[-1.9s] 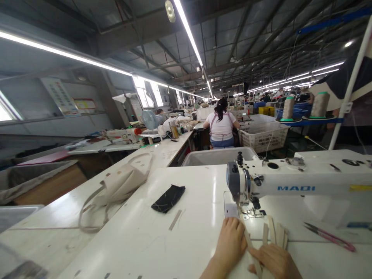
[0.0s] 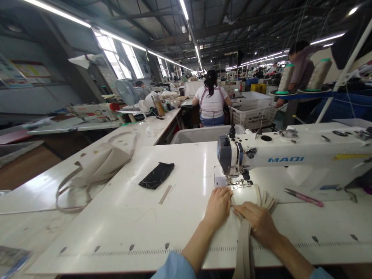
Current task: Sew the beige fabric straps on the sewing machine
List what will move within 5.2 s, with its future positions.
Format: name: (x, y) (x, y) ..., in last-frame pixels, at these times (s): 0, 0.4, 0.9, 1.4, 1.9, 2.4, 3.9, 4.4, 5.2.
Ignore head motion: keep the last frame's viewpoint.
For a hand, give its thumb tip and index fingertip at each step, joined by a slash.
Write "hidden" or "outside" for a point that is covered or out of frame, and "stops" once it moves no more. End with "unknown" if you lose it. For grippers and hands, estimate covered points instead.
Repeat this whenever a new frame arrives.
bunch of beige fabric straps: (248, 222) (247, 220) (246, 217) (245, 215) (256, 221) (260, 222) hidden hidden (257, 215)
right hand: (239, 214)/(233, 210) (239, 214)/(233, 209) (238, 211)/(233, 207) (235, 210)/(231, 204) (252, 219)/(240, 206) (256, 213)/(253, 200) unknown

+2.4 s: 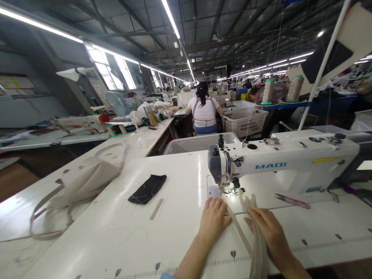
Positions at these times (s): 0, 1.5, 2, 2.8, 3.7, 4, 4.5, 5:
bunch of beige fabric straps: (255, 231) hidden hidden (251, 224) (253, 238) (253, 239) stops

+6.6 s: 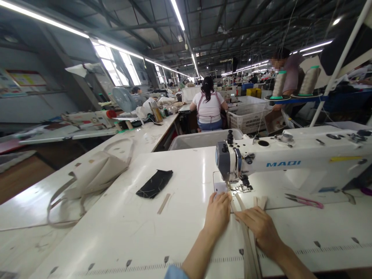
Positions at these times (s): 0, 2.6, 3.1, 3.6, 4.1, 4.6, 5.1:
bunch of beige fabric straps: (247, 226) hidden hidden (241, 211) (247, 229) (251, 233) (251, 234)

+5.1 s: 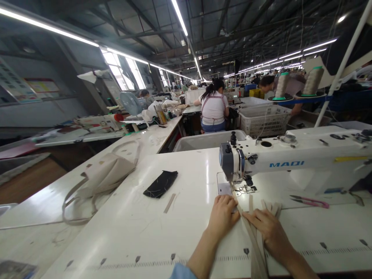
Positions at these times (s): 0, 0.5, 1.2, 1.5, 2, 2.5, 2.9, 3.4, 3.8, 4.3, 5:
bunch of beige fabric straps: (256, 232) (256, 231) (257, 232) (258, 231) (258, 231) (253, 230) (249, 225) (250, 224) (261, 229) (260, 231) (257, 222)
left hand: (237, 212)/(239, 205) (235, 210)/(238, 205) (235, 210)/(237, 208) (232, 210)/(238, 207) (231, 209)/(239, 210) (228, 206)/(236, 196) (229, 207)/(238, 196) (235, 209)/(239, 201) (243, 212)/(239, 206) (241, 211)/(238, 207) (233, 208)/(236, 207)
right hand: (252, 225)/(243, 214) (250, 222)/(244, 212) (251, 221)/(245, 213) (251, 221)/(245, 212) (251, 221)/(244, 212) (245, 220)/(239, 214) (242, 213)/(237, 209) (245, 212)/(239, 206) (253, 217)/(252, 204) (256, 216)/(252, 206) (253, 214)/(247, 206)

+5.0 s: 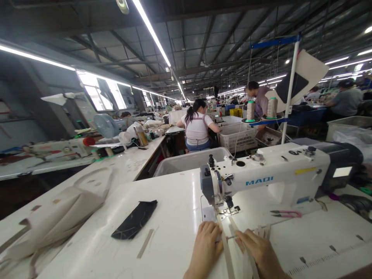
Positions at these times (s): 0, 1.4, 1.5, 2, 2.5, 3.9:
bunch of beige fabric straps: (245, 253) (249, 265) (251, 268) stops
left hand: (221, 240)/(224, 238) (224, 244)/(226, 240) (225, 244)/(227, 239) (226, 244)/(229, 235) (231, 242)/(229, 237) (231, 243)/(229, 242)
right hand: (241, 244)/(234, 235) (242, 252)/(236, 247) (242, 253)/(235, 247) (243, 254)/(237, 249) (243, 255)/(237, 248) (242, 255)/(235, 247)

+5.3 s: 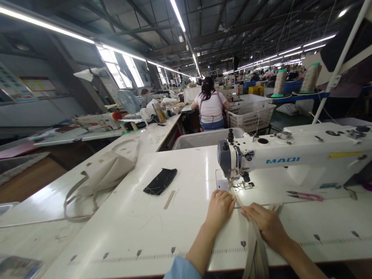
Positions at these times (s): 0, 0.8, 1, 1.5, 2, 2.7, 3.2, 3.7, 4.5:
bunch of beige fabric straps: (253, 228) (243, 222) (244, 222) (254, 226) (258, 227) (256, 218) (255, 219) (257, 227) (258, 230)
left hand: (235, 202)/(236, 202) (231, 200)/(235, 192) (230, 201)/(235, 192) (236, 205)/(236, 200) (239, 207)/(236, 201) (233, 207)/(235, 203) stops
right hand: (247, 216)/(241, 210) (237, 205)/(235, 204) (236, 204)/(234, 203) (249, 212)/(243, 202) (255, 209)/(250, 197) (251, 211)/(246, 199) (252, 214)/(249, 212) (251, 216)/(247, 211) (252, 217)/(246, 214)

